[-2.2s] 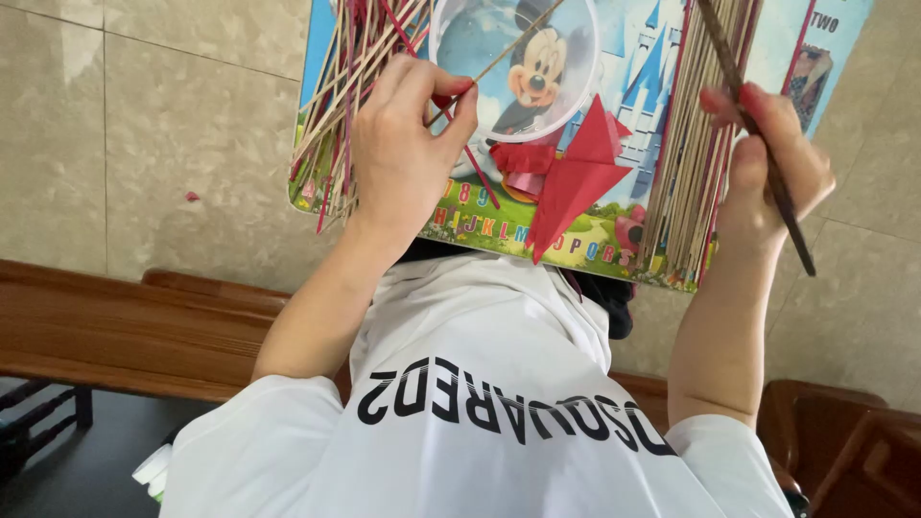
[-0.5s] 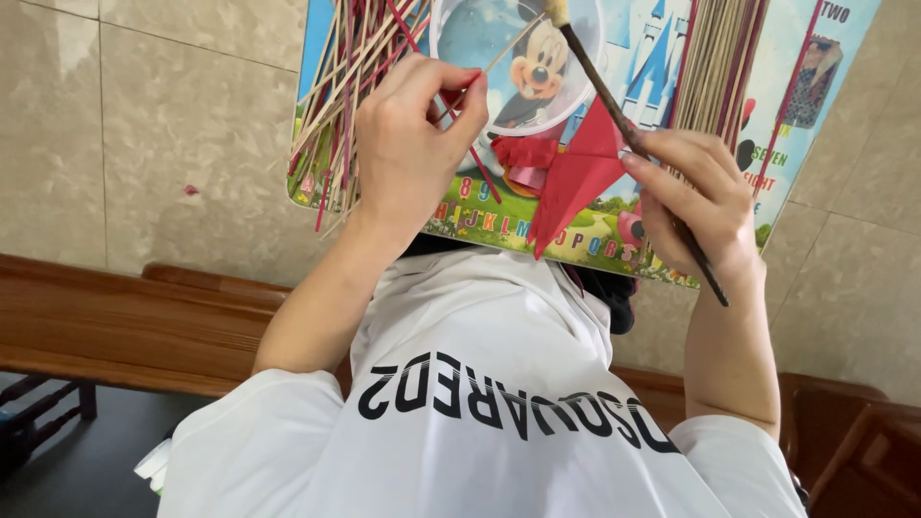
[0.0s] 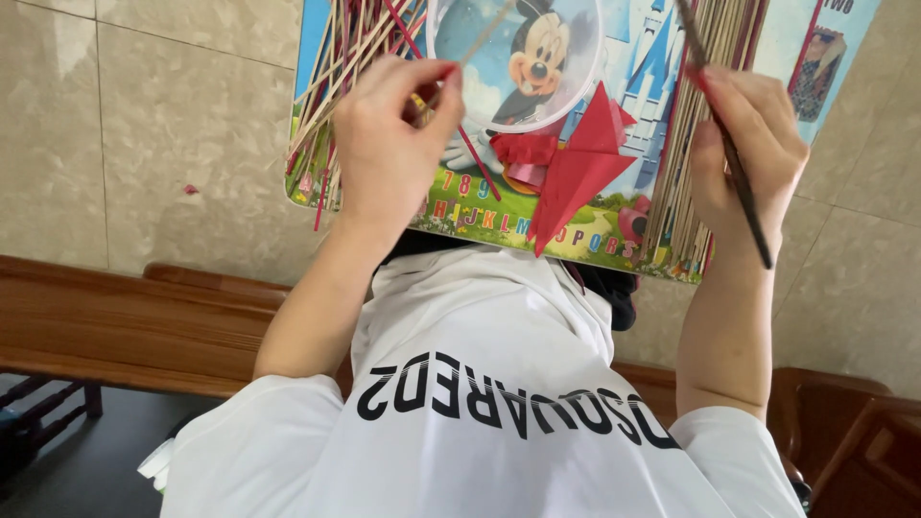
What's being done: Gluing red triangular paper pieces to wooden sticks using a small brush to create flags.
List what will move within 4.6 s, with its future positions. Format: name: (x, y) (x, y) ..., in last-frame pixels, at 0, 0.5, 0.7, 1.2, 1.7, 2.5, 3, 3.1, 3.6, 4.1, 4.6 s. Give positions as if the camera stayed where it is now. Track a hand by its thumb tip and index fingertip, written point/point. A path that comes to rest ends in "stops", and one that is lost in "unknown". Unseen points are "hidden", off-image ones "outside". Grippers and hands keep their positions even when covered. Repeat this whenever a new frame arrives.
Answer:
small dark-handled brush: (708, 98) (657, 66) (688, 129) (663, 83) (580, 35) stops
thin wooden stick: (469, 52) (669, 136) (751, 170) (697, 204) (800, 237) (748, 202) (697, 205) (707, 204) (716, 188) (718, 183) (650, 149)
red paper triangle: (580, 170) (580, 170) (580, 170) (580, 170) (580, 170) (616, 177) (647, 172) (662, 150) (643, 132) (618, 138) (506, 85)
red paper triangle: hidden hidden hidden hidden hidden (656, 190) (712, 204) (716, 192) (691, 179) (696, 168) (620, 160)
left hand: (456, 82)/(448, 70) (558, 115)/(565, 93) (698, 201)/(692, 182) (682, 171)/(699, 143) (593, 189)/(610, 141) (619, 175)/(622, 140) (627, 206)/(664, 186) (630, 205)/(683, 178) (605, 149)/(610, 146) (586, 139)/(590, 111) (510, 80)/(520, 37)
right hand: (712, 120)/(711, 74) (701, 88)/(697, 51) (740, 178)/(713, 137) (780, 136)/(862, 100) (881, 217)/(875, 215) (764, 189)/(756, 174) (666, 196)/(673, 163) (670, 194)/(686, 158) (659, 194)/(690, 146) (655, 204)/(681, 156) (617, 188)/(617, 164)

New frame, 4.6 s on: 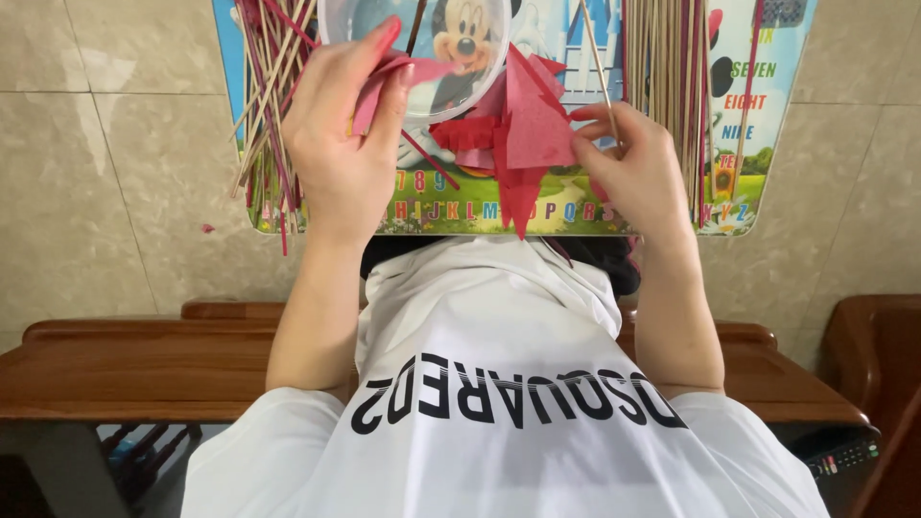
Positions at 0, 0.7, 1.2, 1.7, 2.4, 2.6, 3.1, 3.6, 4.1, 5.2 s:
thin wooden stick: (606, 94) (632, 112) (650, 114) (639, 100) (632, 98) (631, 99) (636, 100) (632, 101) (638, 100) (628, 100)
red paper triangle: (396, 75) (559, 13) (593, 14) (655, 20) (665, 25) (661, 28) (662, 32) (654, 34) (658, 32) (663, 36)
red paper triangle: (537, 122) (560, 141) stops
left hand: (400, 68)/(386, 24) (504, 18)/outside outside (604, 0)/outside (610, 12)/outside (605, 9)/outside (609, 7)/outside (616, 17)/(635, 4) (616, 13)/(630, 8) (612, 10)/(626, 11)
right hand: (578, 145)/(576, 118) (647, 160)/(636, 150) (652, 165)/(651, 157) (646, 142)/(642, 132) (640, 144)/(636, 133) (638, 142)/(631, 136) (640, 144)/(629, 138) (634, 152)/(619, 145) (641, 141)/(632, 135) (633, 144)/(625, 137)

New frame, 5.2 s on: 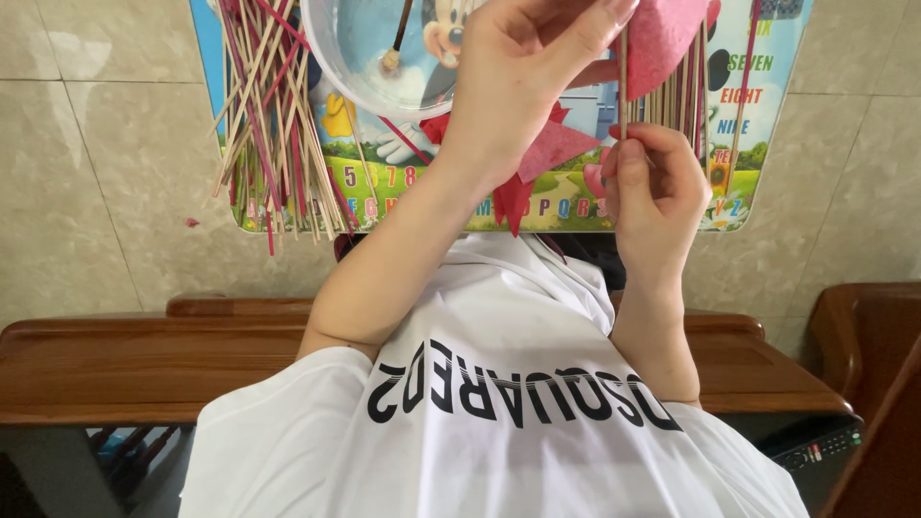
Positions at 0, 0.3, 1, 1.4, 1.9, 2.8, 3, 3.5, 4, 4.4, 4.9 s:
thin wooden stick: (623, 98) (618, 99) (611, 88) (622, 99) (617, 102) (634, 105) (629, 106) (637, 91) (644, 90) (654, 98) (648, 107)
red paper triangle: (662, 36) (658, 33) (637, 34) (660, 36) (657, 43) (672, 42) stops
left hand: (609, 7)/(623, 7) (605, 6)/(611, 15) (589, 3)/(580, 25) (584, 7)/(609, 3) (580, 6)/(599, 11) (627, 72)/(620, 19) (622, 68)/(623, 28) (626, 69)/(622, 27) (596, 38)/(608, 9) (593, 16)/(591, 35) (587, 13)/(578, 48)
right hand: (628, 144)/(620, 136) (626, 143)/(619, 132) (617, 100)/(618, 88) (632, 120)/(632, 99) (628, 124)/(626, 113) (643, 114)/(637, 111) (642, 116)/(637, 103) (633, 95)/(645, 118) (633, 94)/(654, 121) (645, 97)/(664, 120) (631, 105)/(652, 130)

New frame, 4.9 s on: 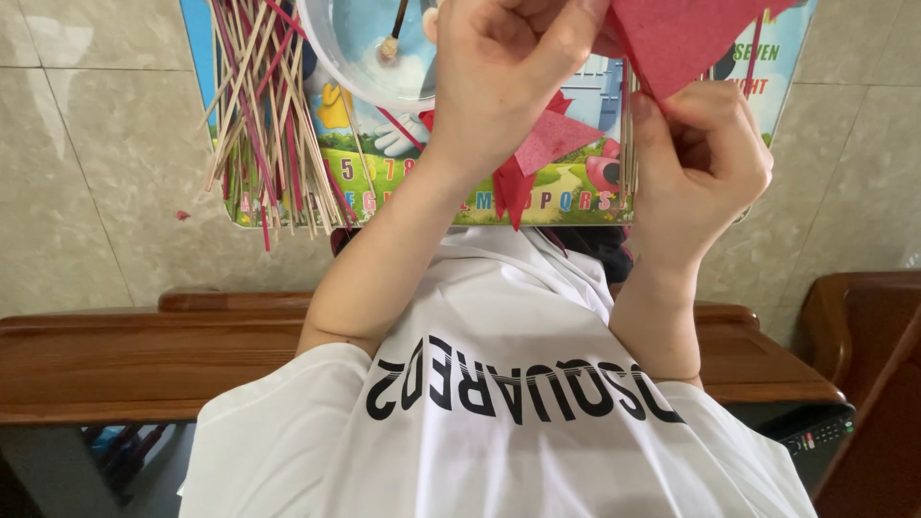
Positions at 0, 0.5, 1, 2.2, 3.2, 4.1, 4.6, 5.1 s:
thin wooden stick: (655, 98) (634, 99) (635, 103) (628, 94) (632, 77) (630, 109) (672, 70) (677, 54)
red paper triangle: (679, 32) (681, 36) (709, 48) (652, 30) (640, 25) (676, 42) (580, 20) (630, 5)
left hand: outside/(584, 36) (600, 2)/(574, 62) (597, 31)/(622, 3) (617, 26)/(621, 11) (605, 17)/(604, 14) (607, 63)/(611, 32) (610, 90)/(625, 37) (636, 30)/(639, 39)
right hand: (636, 96)/(658, 122) (634, 111)/(646, 120) (636, 109)/(635, 123) (634, 99)/(640, 98) (626, 80)/(638, 69) (635, 118)/(643, 110) (658, 69)/(668, 47) (718, 62)/(733, 25)

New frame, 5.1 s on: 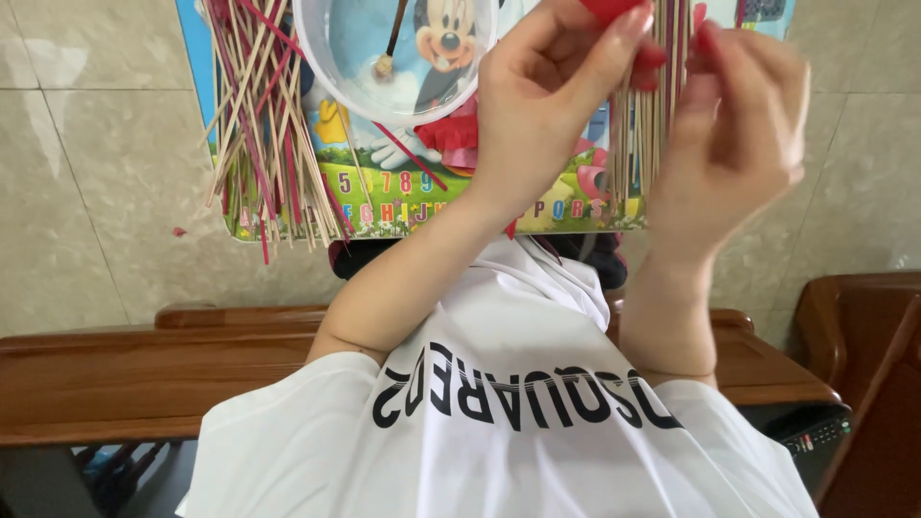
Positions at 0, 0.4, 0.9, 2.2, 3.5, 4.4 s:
thin wooden stick: (662, 58) (652, 81) (631, 91) (616, 105) (650, 92) (634, 113)
red paper triangle: (616, 11) (702, 23) (692, 25) (666, 39) (705, 30) (706, 42)
left hand: (622, 35)/(625, 44) (665, 96)/(642, 114) (650, 107)/(640, 107) (627, 118)/(614, 128) (625, 112)/(635, 103) (617, 133)/(615, 129)
right hand: (701, 64)/(714, 29) (744, 45)/(749, 41) (726, 59)/(735, 50) (754, 39)/(748, 40) (737, 35)/(737, 47) (759, 49)/(757, 61)

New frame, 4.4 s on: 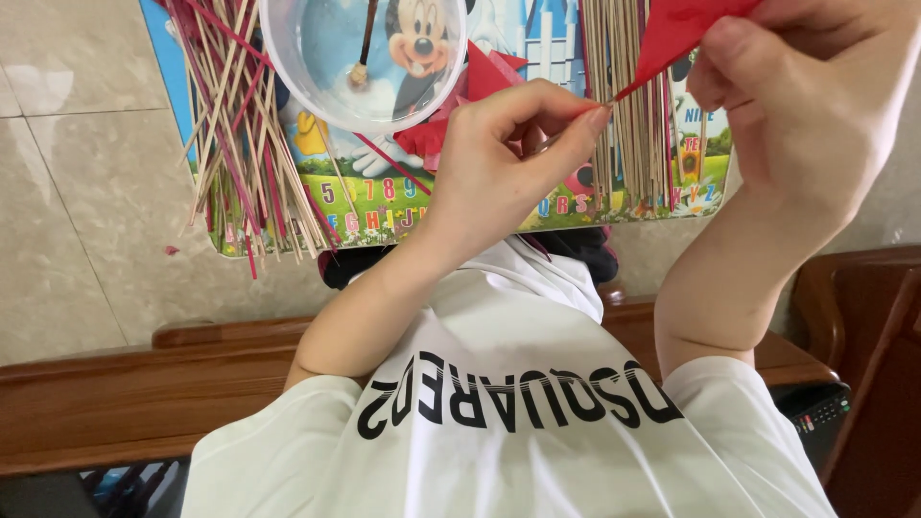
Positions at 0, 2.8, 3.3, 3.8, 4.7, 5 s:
right hand: (730, 30)/(730, 42) (768, 39)/(744, 33) (757, 42)/(737, 31) (673, 63)/(688, 42) (605, 15)/(622, 2) outside

